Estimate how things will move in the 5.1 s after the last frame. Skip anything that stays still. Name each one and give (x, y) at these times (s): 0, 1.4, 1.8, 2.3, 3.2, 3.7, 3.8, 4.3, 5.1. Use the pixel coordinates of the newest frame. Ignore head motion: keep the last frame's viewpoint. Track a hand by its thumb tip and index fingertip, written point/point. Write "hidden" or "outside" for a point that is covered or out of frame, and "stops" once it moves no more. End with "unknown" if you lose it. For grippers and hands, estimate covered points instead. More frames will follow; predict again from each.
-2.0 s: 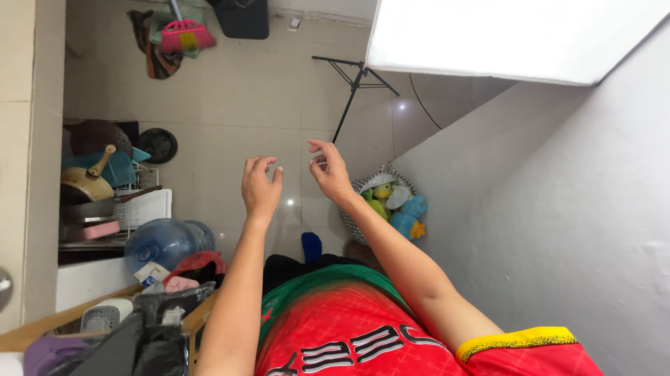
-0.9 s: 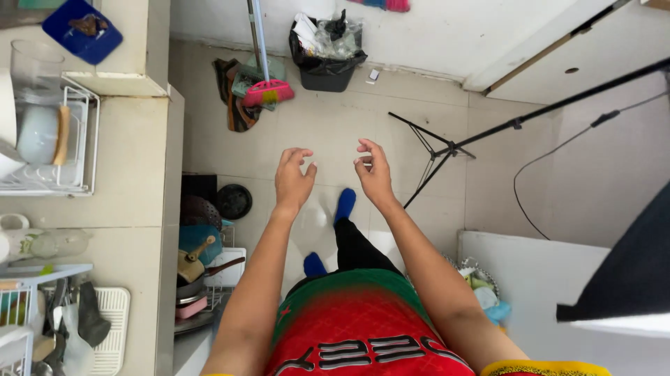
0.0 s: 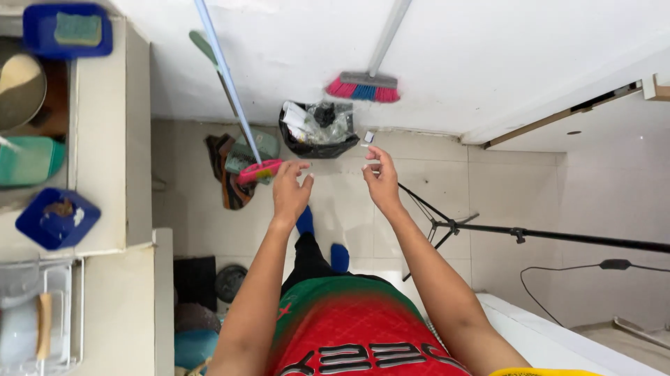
white-handled broom with pink and blue bristles: (385, 40) outside outside outside (457, 74) (547, 106) (565, 113) (664, 127) outside
left hand: (311, 176)/(307, 167) outside outside outside (472, 67)/(467, 57) (575, 99)/(573, 91) (593, 106)/(592, 97) outside outside
right hand: (364, 167)/(369, 148) (404, 3)/(404, 0) (405, 14)/outside (405, 40)/(410, 25) (434, 96)/(433, 90) (514, 116)/(516, 116) (530, 120)/(533, 120) (631, 128)/(630, 130) outside

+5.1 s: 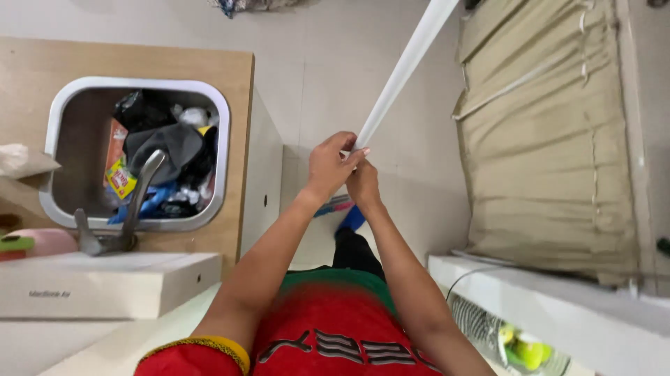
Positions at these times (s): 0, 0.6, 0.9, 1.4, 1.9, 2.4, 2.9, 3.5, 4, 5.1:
white-handled broom with pink and blue bristles: (358, 147) outside outside outside outside outside outside outside outside outside
left hand: (367, 150)/(356, 141) outside outside outside outside outside outside outside outside outside
right hand: (347, 163)/(345, 157) (336, 20)/(335, 18) outside outside outside outside outside outside outside outside

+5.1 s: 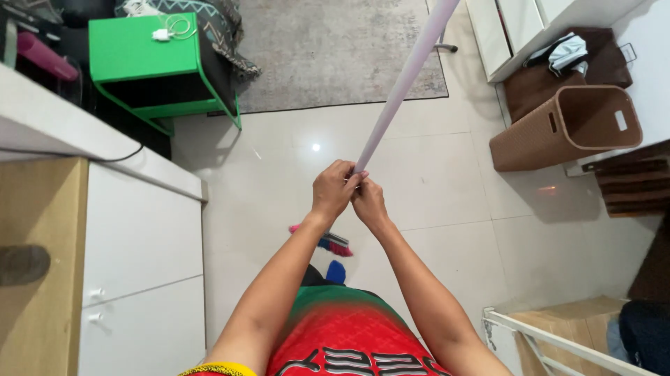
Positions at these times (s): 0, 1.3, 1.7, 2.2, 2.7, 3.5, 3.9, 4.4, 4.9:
white-handled broom with pink and blue bristles: (357, 172) (518, 159) (588, 215) (667, 243) outside outside outside outside outside
left hand: (364, 171)/(358, 171) (534, 156)/(527, 154) (611, 218)/(601, 211) outside outside outside outside outside outside
right hand: (353, 186)/(349, 177) (493, 168)/(498, 164) (562, 220)/(563, 217) (637, 245)/(639, 243) outside outside outside (659, 178)/(653, 176) outside

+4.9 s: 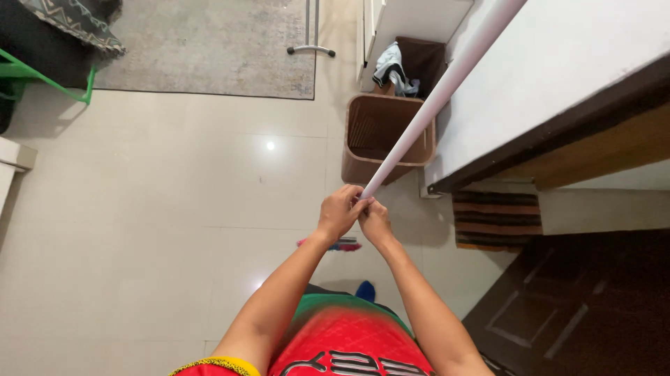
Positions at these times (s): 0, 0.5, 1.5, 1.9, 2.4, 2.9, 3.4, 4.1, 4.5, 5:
white-handled broom with pink and blue bristles: (364, 197) (401, 235) (401, 266) (404, 266) (390, 261) (389, 262) (395, 263) (401, 262) (413, 268) (414, 262)
left hand: (372, 199)/(364, 194) (409, 242)/(404, 235) (410, 276)/(403, 267) (413, 277)/(407, 268) (400, 271)/(393, 266) (398, 272)/(391, 267) (405, 272)/(397, 265) (407, 271)/(399, 267) (420, 274)/(412, 269) (408, 271)/(410, 264)
right hand: (358, 204)/(356, 199) (394, 240)/(390, 234) (394, 268)/(390, 264) (396, 267)/(391, 266) (389, 267)/(387, 255) (382, 266)/(382, 260) (390, 266)/(389, 260) (415, 267)/(405, 244) (411, 277)/(409, 252) (406, 265)/(407, 254)

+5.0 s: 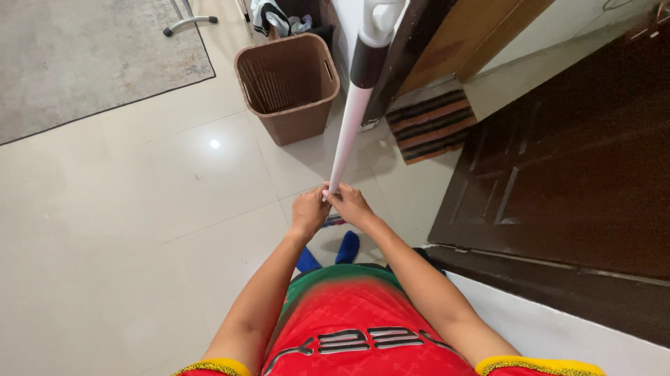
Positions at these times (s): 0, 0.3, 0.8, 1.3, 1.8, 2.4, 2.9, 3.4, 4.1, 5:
white-handled broom with pink and blue bristles: (333, 188) (330, 189) (331, 177) (306, 181) (267, 198) (288, 186) (325, 168) (283, 150) (287, 151) (161, 177)
left hand: (330, 198)/(330, 191) (328, 198)/(327, 190) (326, 201)/(321, 187) (298, 200)/(295, 195) (267, 212)/(264, 207) (281, 191)/(275, 166) (325, 163)/(321, 162) (324, 137)/(313, 132) (288, 135)/(285, 148) (194, 169)/(184, 161)
right hand: (325, 193)/(326, 183) (321, 192)/(323, 184) (324, 173)/(326, 172) (306, 170)/(308, 169) (259, 194)/(264, 192) (287, 189)/(295, 184) (325, 168)/(324, 168) (279, 159)/(284, 152) (306, 151)/(305, 158) (173, 182)/(173, 177)

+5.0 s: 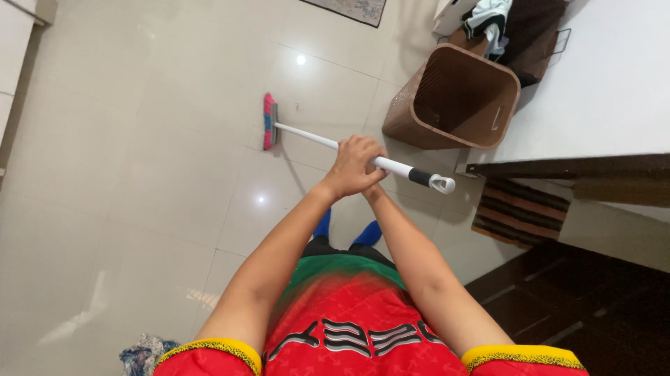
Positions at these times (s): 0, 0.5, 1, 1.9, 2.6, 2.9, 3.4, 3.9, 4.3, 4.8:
white-handled broom with pink and blue bristles: (340, 147) (406, 174) (425, 224) (433, 266) (423, 270) (419, 275) (414, 281) stops
left hand: (384, 172)/(382, 159) (380, 188)/(389, 160) (419, 226)/(424, 215) (428, 268)/(432, 254) (420, 273)/(426, 259) (417, 277)/(424, 263) (413, 282)/(420, 268) stops
right hand: (339, 152)/(339, 146) (404, 174)/(407, 170) (429, 227)/(430, 222) (433, 272)/(436, 264) (424, 277)/(428, 267) (421, 281)/(423, 272) (416, 288)/(419, 279) stops

